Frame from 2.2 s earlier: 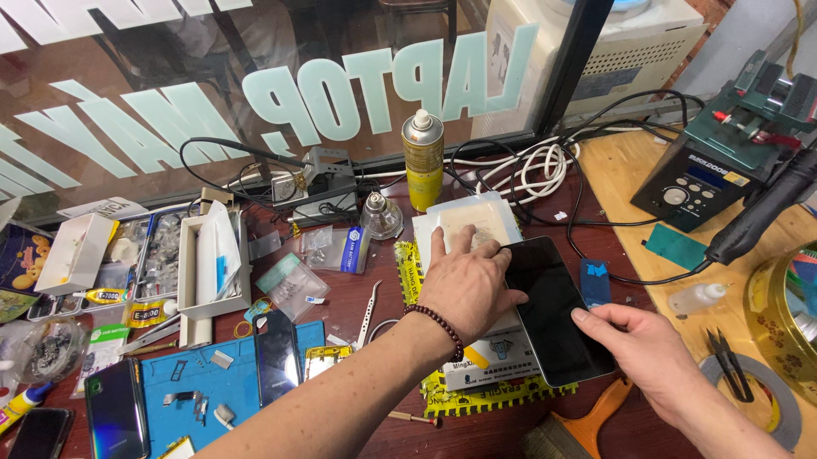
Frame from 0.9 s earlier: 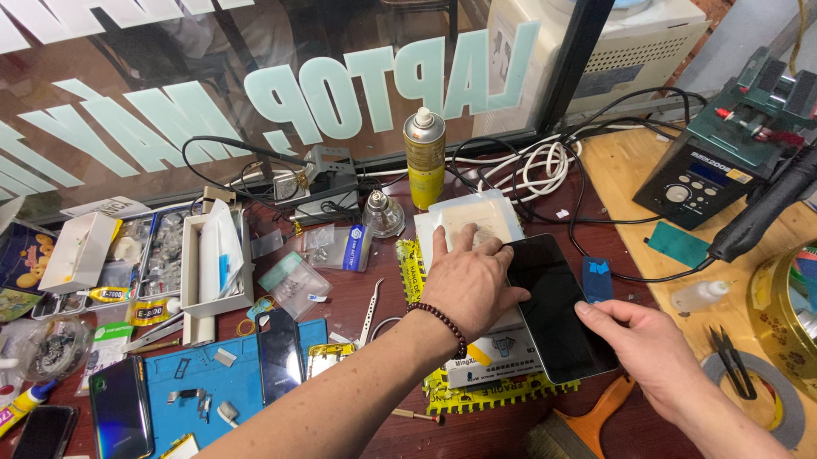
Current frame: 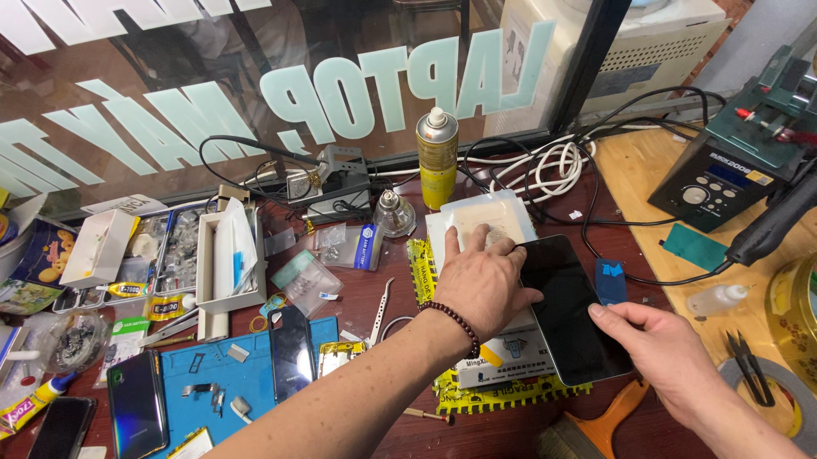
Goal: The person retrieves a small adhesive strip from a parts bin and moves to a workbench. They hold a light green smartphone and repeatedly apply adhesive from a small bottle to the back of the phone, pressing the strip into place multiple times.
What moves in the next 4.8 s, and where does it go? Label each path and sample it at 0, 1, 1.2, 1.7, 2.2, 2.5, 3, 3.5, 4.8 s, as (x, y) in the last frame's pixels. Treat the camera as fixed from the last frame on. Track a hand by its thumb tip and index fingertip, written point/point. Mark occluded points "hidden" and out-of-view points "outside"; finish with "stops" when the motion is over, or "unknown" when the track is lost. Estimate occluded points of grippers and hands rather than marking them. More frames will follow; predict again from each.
light green smartphone: (573, 310) (574, 311) (574, 311) (573, 310) (583, 264) (553, 276) (532, 283) (491, 304) (494, 307)
small black razor blade strip: hidden hidden hidden hidden (665, 293) (616, 281) (687, 264) (553, 253) (523, 267)
left hand: (539, 301)/(519, 261) (538, 300)/(518, 262) (537, 299)/(518, 261) (538, 300)/(518, 263) (505, 189)/(538, 234) (509, 228)/(526, 232) (489, 237)/(500, 240) (452, 275)/(457, 273) (460, 285)/(463, 282)
right hand: (599, 312)/(586, 321) (598, 311)/(585, 322) (598, 311)/(586, 321) (600, 312)/(586, 322) (625, 289)/(634, 279) (591, 321)/(606, 286) (655, 259)/(648, 242) (553, 263)/(548, 246) (527, 272)/(525, 263)

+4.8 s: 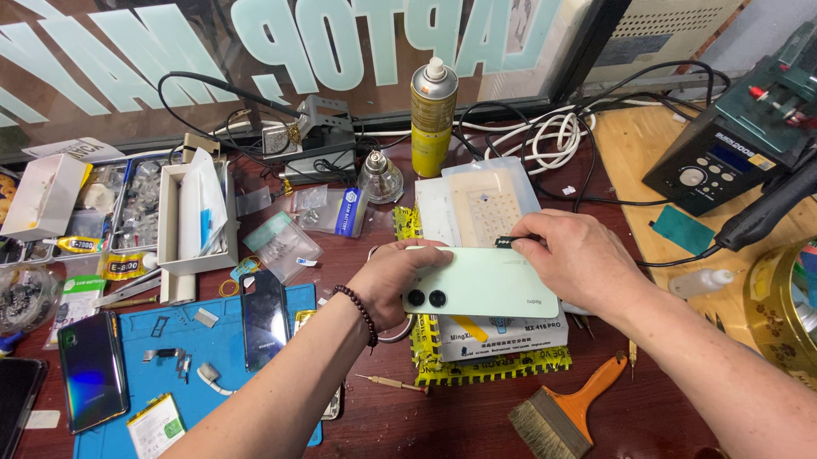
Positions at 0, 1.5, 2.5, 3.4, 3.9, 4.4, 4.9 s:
left hand: (447, 257)/(450, 254) (381, 207)/(454, 249) (417, 220)/(455, 248) (444, 255)/(455, 256) (446, 259)/(456, 257) (446, 260)/(456, 257) (440, 255)/(452, 255)
right hand: (518, 247)/(517, 238) (531, 247)/(528, 232) (525, 248)/(519, 232) (521, 253)/(516, 241) (528, 253)/(529, 245) (523, 252)/(521, 243) (709, 275)/(760, 263)

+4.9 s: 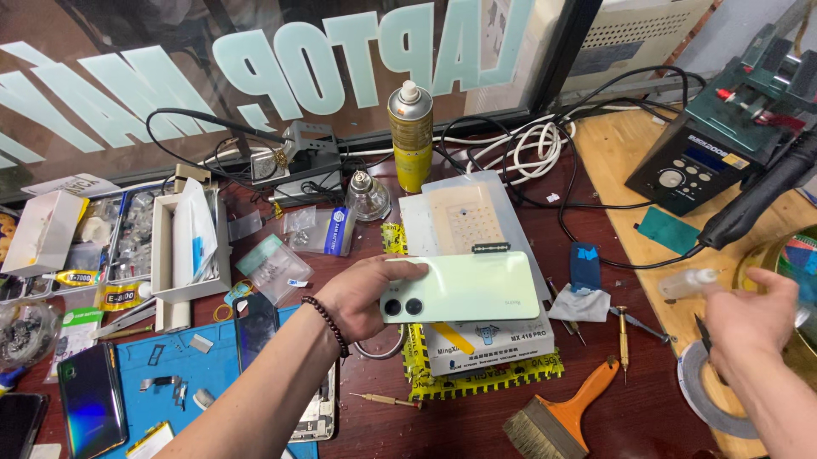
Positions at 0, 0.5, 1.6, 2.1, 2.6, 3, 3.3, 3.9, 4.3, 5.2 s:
light green smartphone: (460, 288) (453, 273) stops
small black razor blade strip: (490, 247) (480, 234) stops
small translucent squeeze bottle: (686, 283) (660, 250) (546, 246) (549, 244) (548, 245) (546, 242) (545, 243) (653, 231) (557, 236) (541, 251)
left hand: (425, 268)/(437, 268) (412, 260)/(420, 255) (417, 261)/(430, 257) (416, 261)/(429, 257) (417, 262)/(429, 258) (417, 262)/(429, 257) (417, 262)/(428, 259) (417, 261)/(426, 261) (415, 261)/(421, 261) (419, 262)/(418, 258)
right hand: (697, 273)/(747, 258) (637, 259)/(661, 238) (540, 262)/(533, 226) (542, 261)/(536, 225) (541, 261)/(534, 225) (541, 258)/(532, 224) (540, 259)/(533, 225) (643, 237)/(662, 216) (552, 249)/(564, 226) (530, 227)/(518, 183)

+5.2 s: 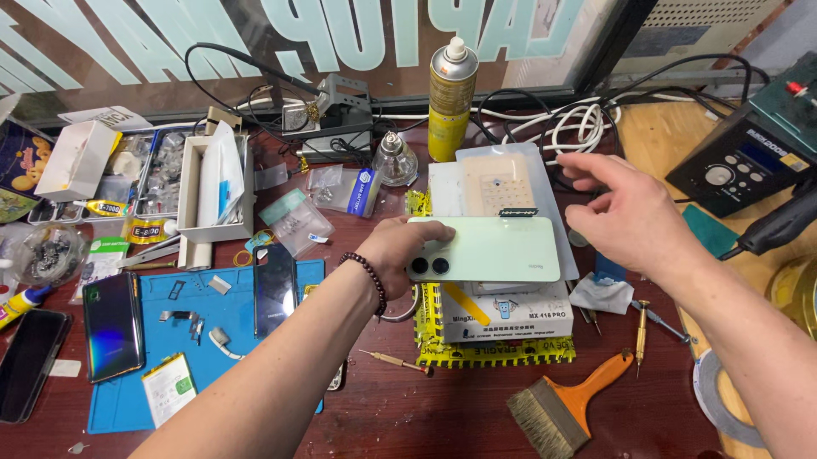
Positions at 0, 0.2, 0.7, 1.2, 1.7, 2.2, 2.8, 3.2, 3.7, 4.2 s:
right hand: (571, 209)/(564, 162) (546, 221)/(537, 169) (522, 217)/(520, 192) (524, 216)/(524, 206) (522, 214)/(524, 207) (521, 216)/(524, 209) (520, 217)/(521, 210) (517, 216)/(517, 207) (522, 215)/(525, 210) (522, 221)/(521, 216)

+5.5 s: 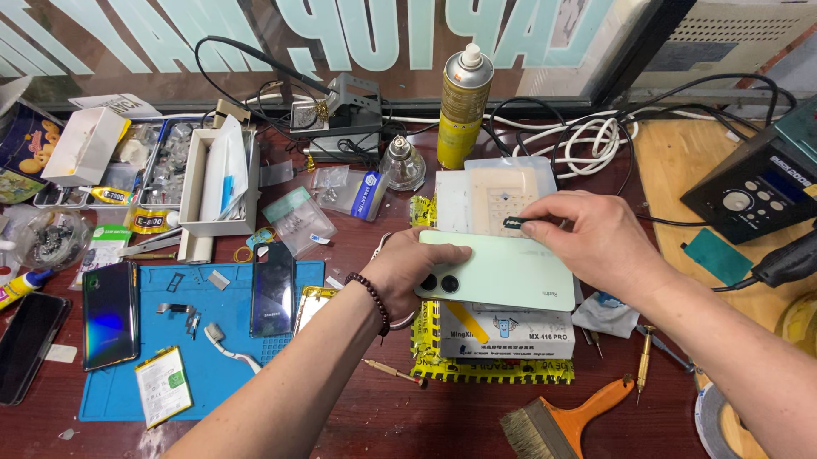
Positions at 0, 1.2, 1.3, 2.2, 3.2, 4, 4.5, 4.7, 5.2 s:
right hand: (531, 228)/(527, 215) (523, 236)/(521, 222) (523, 236)/(521, 222) (521, 239)/(520, 226) (528, 239)/(529, 228) (525, 239)/(531, 233) (528, 239)/(530, 230) (528, 240)/(530, 234) (522, 241)/(527, 238)

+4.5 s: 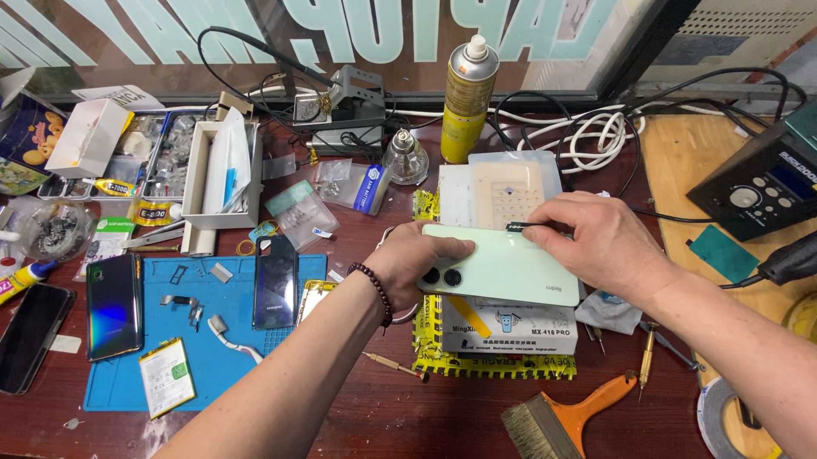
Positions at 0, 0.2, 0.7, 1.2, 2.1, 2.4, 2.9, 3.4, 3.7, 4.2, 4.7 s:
small translucent squeeze bottle: hidden hidden hidden (603, 246) (601, 244) (579, 243) (587, 242) (654, 226) (591, 239) (598, 238) hidden
right hand: (532, 234)/(534, 225) (531, 234)/(534, 228) (526, 235)/(531, 232) (628, 204)/(635, 181) (590, 263)/(595, 213) (566, 258)/(572, 229) (567, 255)/(577, 228) (650, 227)/(653, 202) (586, 249)/(608, 226) (626, 204)/(633, 186) (520, 233)/(521, 223)

